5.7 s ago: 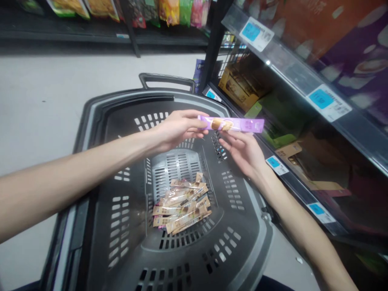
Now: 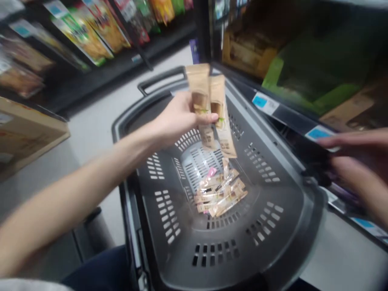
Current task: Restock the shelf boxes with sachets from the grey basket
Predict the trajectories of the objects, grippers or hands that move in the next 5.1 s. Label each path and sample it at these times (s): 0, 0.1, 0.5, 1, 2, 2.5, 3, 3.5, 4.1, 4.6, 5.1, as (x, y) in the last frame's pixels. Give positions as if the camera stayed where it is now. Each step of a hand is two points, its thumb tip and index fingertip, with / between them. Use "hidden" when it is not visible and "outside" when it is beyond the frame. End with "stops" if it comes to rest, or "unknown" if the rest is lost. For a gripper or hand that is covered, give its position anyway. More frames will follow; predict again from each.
beige sachet: (201, 103) (187, 104) (179, 109) (203, 121) (211, 133) (208, 128) (205, 130) (204, 130) (205, 131) (195, 127) (197, 128)
beige sachet: (222, 116) (214, 96) (185, 89) (222, 94) (231, 137) (224, 131) (221, 133) (221, 131) (221, 132) (244, 129) (241, 131)
left hand: (219, 119)/(214, 113) (201, 88)/(198, 87) (190, 94)/(191, 97) (189, 94)/(184, 85) (211, 129)/(214, 128) (220, 138)/(221, 123) (215, 133)/(222, 121) (215, 132)/(222, 119) (212, 126)/(221, 122) (203, 104)/(206, 115) (193, 102)/(216, 111)

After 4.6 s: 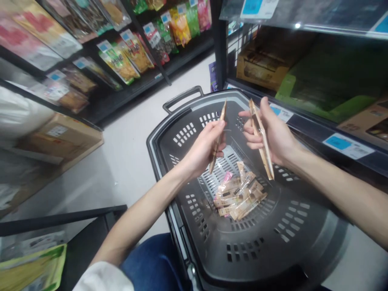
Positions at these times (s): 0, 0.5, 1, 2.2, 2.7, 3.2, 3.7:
beige sachet: (218, 137) (220, 138) (219, 139) (226, 140) (228, 149) (235, 138) (282, 162)
beige sachet: (261, 139) (259, 140) (255, 140) (239, 143) (236, 153) (242, 138) (290, 165)
left hand: (227, 120)/(228, 127) (217, 118)/(237, 125) (217, 120)/(235, 127) (234, 132)/(226, 131) (237, 135)/(229, 135) (247, 157)/(237, 148) unknown
right hand: (254, 97)/(241, 115) (260, 92)/(233, 112) (260, 90)/(232, 110) (234, 124)/(239, 124) (236, 136)/(235, 119) (245, 133)/(245, 99) (298, 151)/(280, 144)

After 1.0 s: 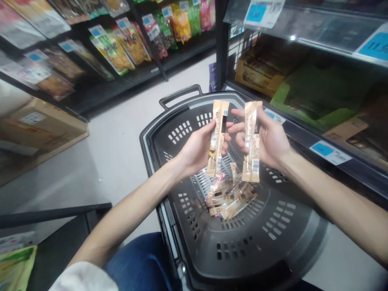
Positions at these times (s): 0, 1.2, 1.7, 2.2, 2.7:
beige sachet: (217, 138) (223, 140) (224, 149) (232, 139) (274, 163)
beige sachet: (252, 141) (236, 144) (232, 153) (238, 139) (282, 167)
left hand: (216, 119)/(233, 127) (232, 132)/(223, 131) (235, 136)/(226, 135) (243, 158)/(233, 148) unknown
right hand: (260, 94)/(231, 110) (233, 125)/(237, 125) (235, 136)/(233, 120) (243, 134)/(245, 101) (290, 154)/(273, 147)

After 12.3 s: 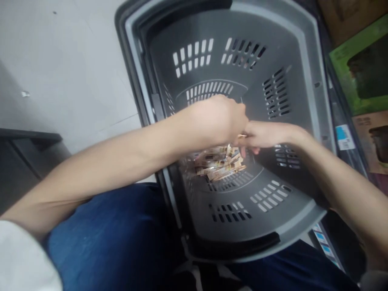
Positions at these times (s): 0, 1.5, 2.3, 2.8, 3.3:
beige sachet: hidden (265, 112) (267, 126) (274, 122) (284, 107)
left hand: (229, 131)/(225, 137) (327, 38)/(300, 7) (310, 55)/(305, 31) (301, 75)/(295, 44) (296, 102)/(302, 49)

